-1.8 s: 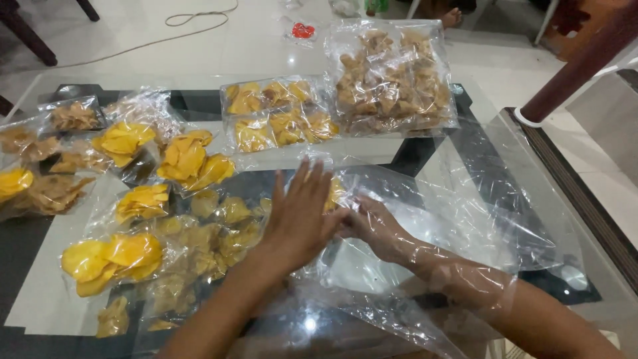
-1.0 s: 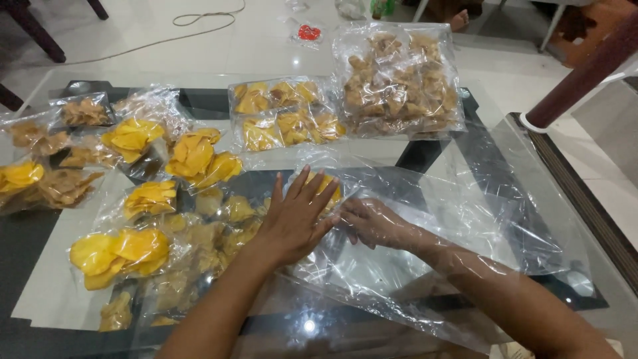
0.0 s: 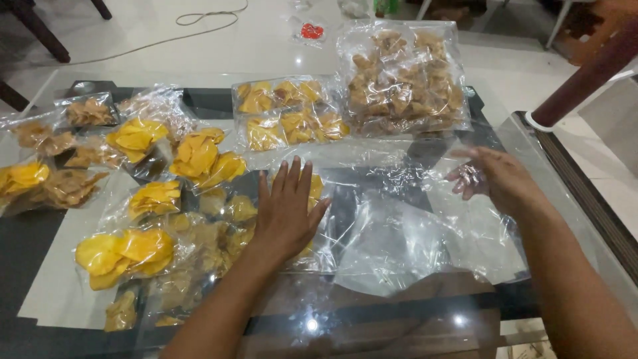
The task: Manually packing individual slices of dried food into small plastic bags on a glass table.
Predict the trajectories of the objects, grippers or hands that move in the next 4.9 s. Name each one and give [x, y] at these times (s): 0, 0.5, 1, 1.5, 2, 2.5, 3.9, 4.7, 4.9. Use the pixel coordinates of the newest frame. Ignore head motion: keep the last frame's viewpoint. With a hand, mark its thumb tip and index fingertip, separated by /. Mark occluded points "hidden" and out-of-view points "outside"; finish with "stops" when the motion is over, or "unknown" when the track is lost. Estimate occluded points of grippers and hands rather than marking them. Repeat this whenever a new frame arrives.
large clear plastic bag: [404, 214] [430, 208] stops
small packet of yellow slices: [197, 153] [197, 153] [203, 140] [266, 131] [391, 214] [371, 238] [366, 246] [369, 247] [372, 247]
left hand: [325, 201]/[306, 165] [284, 171]/[269, 147] [214, 169]/[194, 147] [222, 144]/[233, 134] [368, 223]/[363, 208] [360, 211]/[359, 206] [354, 210]/[348, 205] [361, 216]/[358, 203] [355, 217]/[360, 204]
right hand: [474, 148]/[454, 154] [471, 165]/[483, 144] [383, 205]/[391, 169] [378, 224]/[374, 192] [406, 213]/[395, 193] [390, 215]/[379, 205] [392, 210]/[383, 206] [386, 218]/[376, 206] [389, 216]/[378, 204]

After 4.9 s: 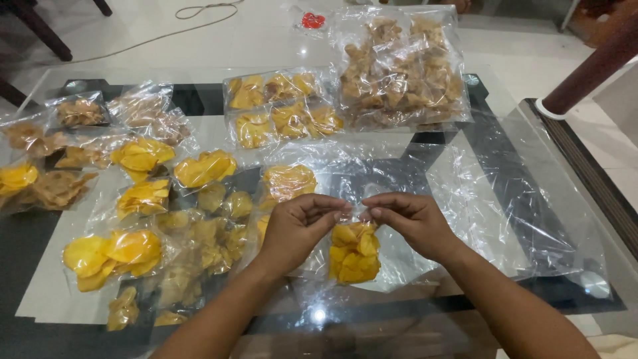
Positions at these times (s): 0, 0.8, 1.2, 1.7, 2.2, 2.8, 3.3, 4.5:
small packet of yellow slices: [354, 249] [351, 242] [351, 244] [351, 239] [350, 236] [352, 248] [342, 208] [344, 186]
left hand: [339, 217]/[344, 203] [338, 213]/[340, 193] [343, 219]/[343, 207] [344, 221]/[343, 205] [352, 222]/[356, 208] [347, 218]/[357, 213] [334, 212]/[337, 183] [377, 251]/[375, 199]
right hand: [376, 214]/[365, 202] [376, 213]/[365, 205] [377, 213]/[362, 210] [376, 217]/[366, 201] [379, 216]/[375, 200] [378, 218]/[369, 222] [369, 230]/[367, 214] [379, 206]/[366, 190]

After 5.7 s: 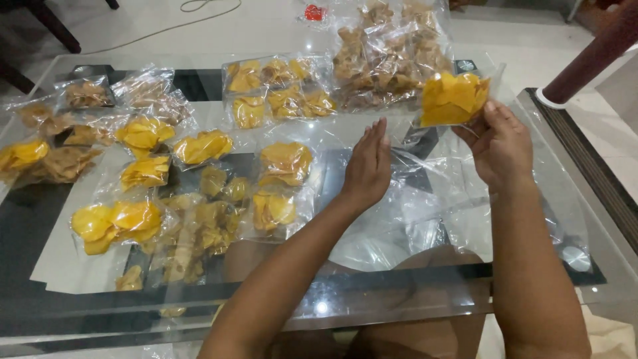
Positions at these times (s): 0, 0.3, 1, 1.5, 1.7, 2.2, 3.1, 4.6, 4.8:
large clear plastic bag: [414, 189] [412, 187] [410, 195] [393, 199] [390, 201] [383, 217] [372, 217] [370, 205] [373, 204]
small packet of yellow slices: [455, 99] [463, 110] [398, 212] [369, 173] [352, 193] [341, 167] [310, 157] [284, 150] [279, 152]
small packet of yellow slices: [285, 164] [285, 164] [285, 164] [280, 164] [279, 169] [278, 182] stops
left hand: [385, 144]/[384, 122] [373, 129]/[376, 115] [306, 154]/[295, 135] [280, 179]/[273, 152] [280, 185]/[272, 161] [278, 186]/[273, 154] [259, 167]/[262, 138] [285, 184]/[293, 162] [306, 191]/[304, 164]
right hand: [493, 106]/[478, 98] [500, 106]/[492, 93] [422, 189]/[416, 189] [404, 173]/[398, 174] [396, 184]/[381, 177] [371, 175]/[367, 169] [338, 164]/[336, 160] [319, 185]/[310, 160] [317, 198]/[303, 166]

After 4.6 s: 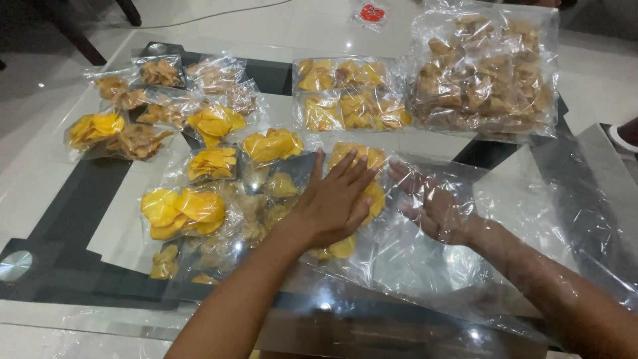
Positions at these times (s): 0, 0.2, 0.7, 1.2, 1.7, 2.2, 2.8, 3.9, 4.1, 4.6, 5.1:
large clear plastic bag: [444, 234] [446, 233] [449, 220] [474, 233] stops
small packet of yellow slices: [271, 146] [271, 146] [271, 146] [274, 142] [322, 155] [416, 220] [449, 239] [431, 257] [429, 258] [420, 258] [430, 259]
small packet of yellow slices: [363, 199] [364, 202] [360, 186] stops
left hand: [367, 200]/[373, 175] [389, 211]/[384, 180] [376, 207]/[370, 169] [294, 162]/[276, 131] [303, 142]/[316, 136] [406, 207]/[405, 191] [449, 195]/[447, 189] [413, 209]/[425, 194] [401, 208]/[418, 194] [419, 214]/[404, 212] [427, 219]/[412, 202]
right hand: [400, 206]/[390, 176] [391, 218]/[381, 181] [522, 185]/[531, 144] [558, 164]/[568, 133] [439, 216]/[424, 197] [426, 201]/[420, 190] [464, 193]/[464, 172] [452, 213]/[443, 196] [456, 213]/[446, 200] [448, 219]/[437, 213] [451, 219]/[438, 192]

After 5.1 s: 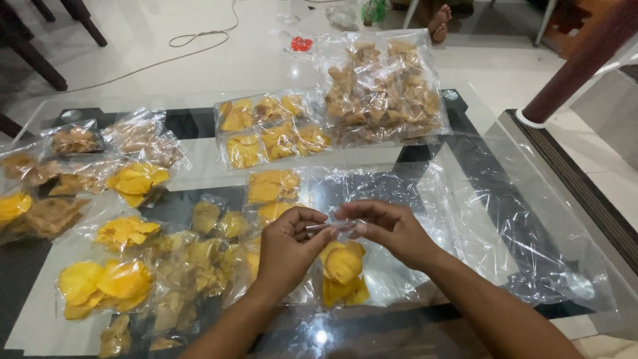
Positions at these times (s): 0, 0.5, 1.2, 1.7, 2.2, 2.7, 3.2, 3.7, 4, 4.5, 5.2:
small packet of yellow slices: [343, 270] [340, 265] [341, 259] [339, 254] [335, 252] [332, 238] [314, 201] [321, 204] [412, 128] [481, 190] [492, 199]
left hand: [336, 233]/[324, 220] [324, 232]/[330, 219] [330, 234]/[336, 220] [329, 230]/[332, 219] [329, 240]/[331, 219] [322, 231]/[321, 215] [342, 238]/[341, 221] [358, 261]/[356, 228] [343, 242]/[342, 213] [350, 256]/[328, 216] [352, 252]/[331, 214]
right hand: [357, 228]/[344, 205] [355, 232]/[345, 219] [354, 232]/[347, 223] [360, 227]/[345, 221] [354, 230]/[345, 216] [357, 239]/[367, 222] [366, 239]/[346, 218] [364, 219]/[354, 216] [451, 152]/[443, 138] [519, 205]/[520, 198] [531, 215]/[530, 214]

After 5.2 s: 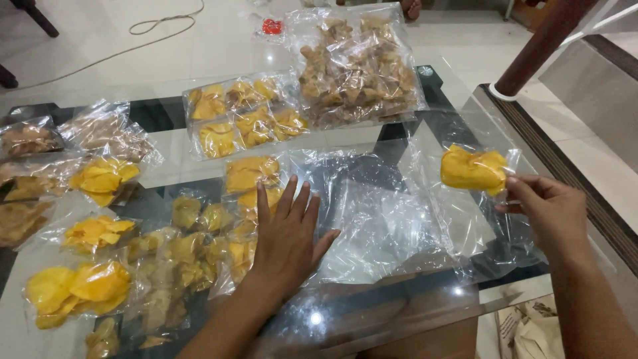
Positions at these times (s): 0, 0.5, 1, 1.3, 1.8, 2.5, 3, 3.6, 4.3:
large clear plastic bag: [374, 217] [374, 217] [374, 216] [376, 215] [377, 216] [386, 212] [383, 216] [373, 226] [360, 229]
small packet of yellow slices: [475, 170] [455, 197] [443, 210] [452, 207] [462, 190] [369, 203] [335, 223] [307, 254] [308, 260]
left hand: [339, 231]/[316, 195] [336, 225]/[324, 201] [397, 245]/[387, 226] [405, 229]/[391, 190] [392, 209]/[384, 191] [406, 204]/[412, 180] [285, 225]/[272, 171] [294, 279]/[274, 210] [328, 298]/[318, 236]
right hand: [512, 183]/[512, 182] [495, 198]/[490, 204] [483, 208]/[477, 211] [492, 203]/[488, 210] [499, 201]/[495, 203] [408, 208]/[402, 210] [371, 219]/[370, 219] [345, 264]/[348, 269] [344, 265]/[349, 268]

